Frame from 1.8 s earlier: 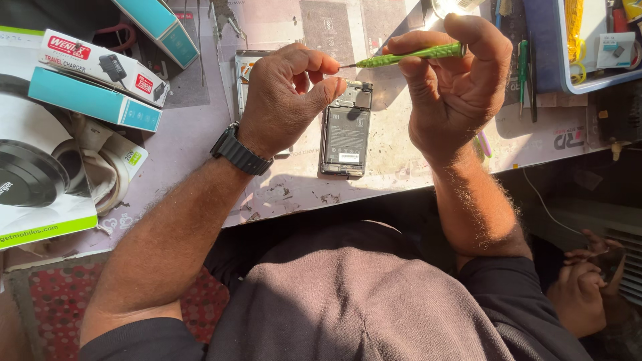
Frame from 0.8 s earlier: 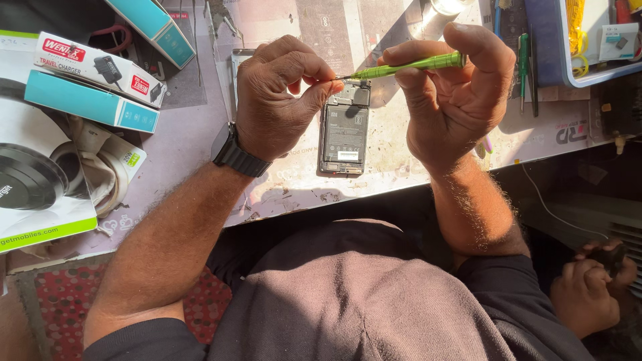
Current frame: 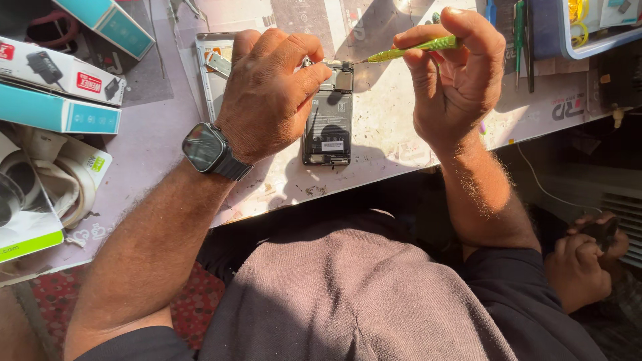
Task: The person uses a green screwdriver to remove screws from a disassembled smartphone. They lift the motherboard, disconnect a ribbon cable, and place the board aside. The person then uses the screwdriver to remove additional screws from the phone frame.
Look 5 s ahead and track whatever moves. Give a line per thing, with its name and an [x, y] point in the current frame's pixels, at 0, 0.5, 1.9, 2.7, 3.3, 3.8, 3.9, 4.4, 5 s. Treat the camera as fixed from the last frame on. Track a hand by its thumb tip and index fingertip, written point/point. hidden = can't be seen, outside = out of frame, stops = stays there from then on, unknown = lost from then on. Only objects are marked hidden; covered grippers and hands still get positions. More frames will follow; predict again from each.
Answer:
green precision screwdriver: [413, 51] [402, 51] [413, 93] hidden hidden hidden hidden [417, 33] [417, 33]
opened smartphone with exposed battery: [329, 113] [329, 113] [328, 119] [329, 115] [333, 108] [340, 98] [343, 92] [351, 76] [352, 76]
left hand: [316, 87]/[326, 76] [313, 90]/[327, 83] [315, 113]/[315, 71] [315, 178]/[301, 136] [311, 165]/[291, 131] [331, 83]/[321, 75] [333, 78]/[324, 68] [337, 95]/[331, 80] [342, 90]/[331, 71]
right hand: [408, 52]/[451, 10] [399, 48]/[430, 10] [414, 101]/[432, 107] [349, 82]/[353, 55] [331, 98]/[348, 56] [341, 96]/[344, 48] [349, 89]/[347, 43] [360, 90]/[356, 63] [364, 102]/[354, 72]

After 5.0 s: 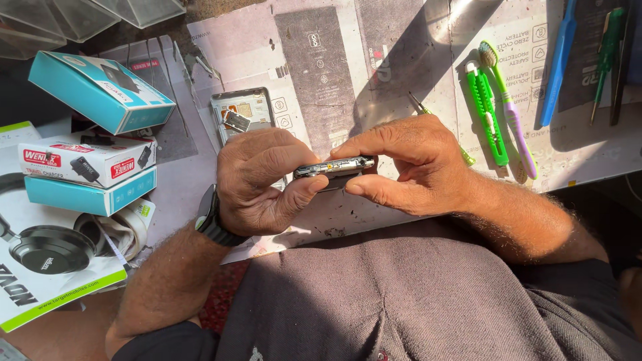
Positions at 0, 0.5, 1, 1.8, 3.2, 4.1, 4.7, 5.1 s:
green precision screwdriver: [425, 112] [425, 112] hidden hidden [398, 179] [403, 163] [379, 142] [375, 141]
opened smartphone with exposed battery: [334, 170] [328, 171] [317, 182] [320, 170] [316, 186] [324, 180] [330, 178] [331, 176]
left hand: [325, 181]/[312, 161] [326, 180]/[315, 161] [311, 133]/[308, 134] [316, 139]/[315, 125] [325, 150]/[318, 132] [327, 172]/[331, 139] [336, 173]/[335, 122] [334, 173]/[337, 120]
right hand: [353, 187]/[341, 154] [350, 168]/[342, 150] [335, 143]/[323, 129] [334, 122]/[338, 111] [406, 169]/[417, 167] [406, 147]/[429, 130] [394, 127]/[412, 106] [391, 129]/[406, 108]

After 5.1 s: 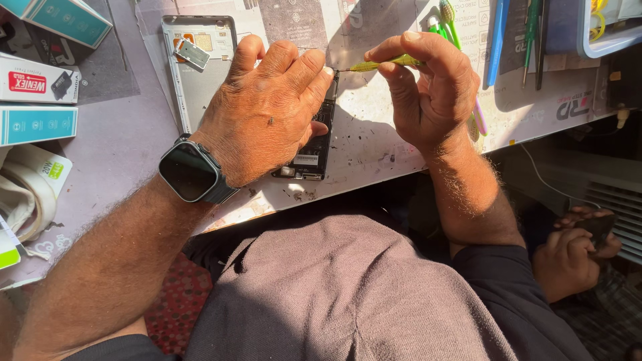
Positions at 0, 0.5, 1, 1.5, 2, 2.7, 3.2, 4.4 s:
green precision screwdriver: [383, 63] [381, 60] [369, 61] [365, 56] [359, 59] [364, 54] [364, 58] [379, 36]
left hand: [317, 130]/[325, 68] [319, 133]/[324, 69] [319, 152]/[322, 66] [318, 148]/[319, 62] [318, 149]/[318, 63] [319, 150]/[320, 65] [318, 151]/[318, 65] [320, 150]/[312, 72]
right hand: [386, 68]/[408, 35] [371, 62]/[398, 28] [362, 55]/[378, 27] [364, 42]/[373, 20] [362, 49]/[370, 29] [365, 53]/[367, 23] [354, 44]/[359, 13] [370, 27]/outside

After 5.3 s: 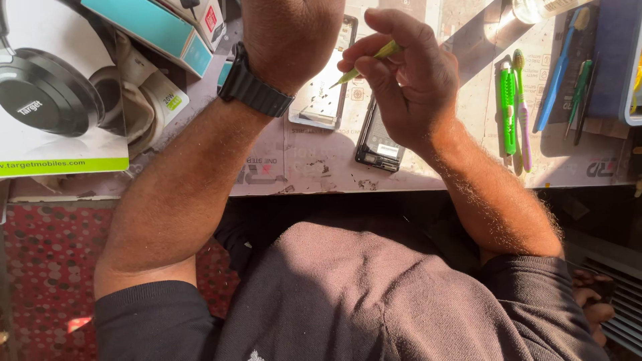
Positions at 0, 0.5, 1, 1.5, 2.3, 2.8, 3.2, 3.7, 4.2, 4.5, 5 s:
green precision screwdriver: [367, 63] [358, 56] [419, 61] [489, 37] [489, 49] [483, 50] [479, 48] [460, 53] [442, 48] stops
opened smartphone with exposed battery: [382, 135] [382, 135] [382, 135] [382, 135] [382, 135] [382, 135] [382, 135] [404, 109] [401, 104] stops
right hand: [364, 54]/[377, 22] [343, 56]/[354, 26] [421, 56]/[455, 14] [505, 37]/outside [492, 58]/outside [483, 56]/outside [477, 52]/outside [453, 55]/[492, 15] [430, 54]/[463, 13] [428, 52]/[460, 10] [431, 50]/[461, 8]

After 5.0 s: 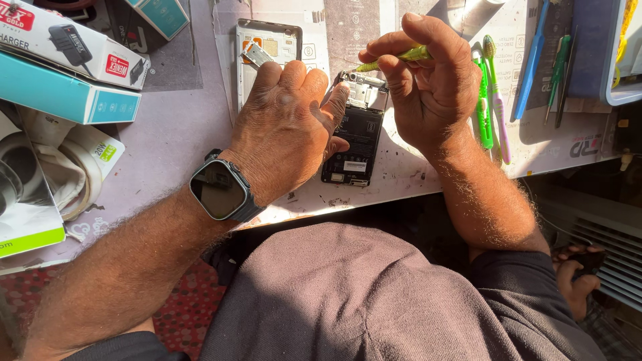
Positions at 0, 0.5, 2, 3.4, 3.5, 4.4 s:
green precision screwdriver: [393, 59] [391, 58] [369, 66] stops
left hand: [346, 150]/[322, 105] [341, 148]/[311, 119] [343, 148]/[335, 88] [345, 151]/[335, 93] [341, 151]/[331, 94] [337, 148]/[327, 89]
right hand: [384, 64]/[409, 19] [385, 62]/[410, 17] [369, 58]/[369, 30] [369, 62]/[372, 27] [368, 55]/[374, 27] [367, 55]/[373, 24]

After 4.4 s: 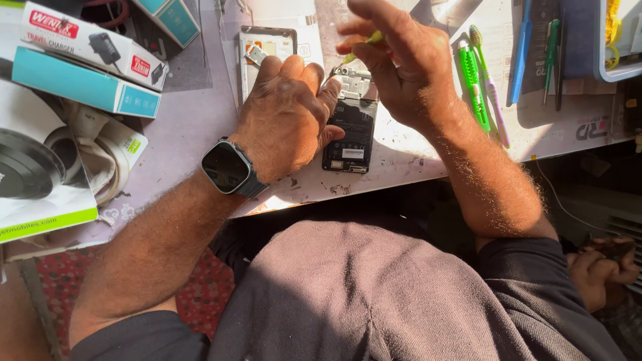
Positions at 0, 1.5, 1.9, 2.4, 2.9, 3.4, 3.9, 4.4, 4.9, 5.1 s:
green precision screwdriver: [363, 48] [308, 81] [416, 19] [399, 26] [400, 34] [406, 42] [405, 44] [402, 47] [422, 61] [407, 67]
right hand: [359, 41]/[360, 10] [312, 71]/[316, 35] [438, 4]/outside [418, 16]/outside [414, 25]/outside [419, 42]/outside [416, 48]/outside [407, 53]/outside [416, 66]/[452, 21] [403, 70]/[426, 35]

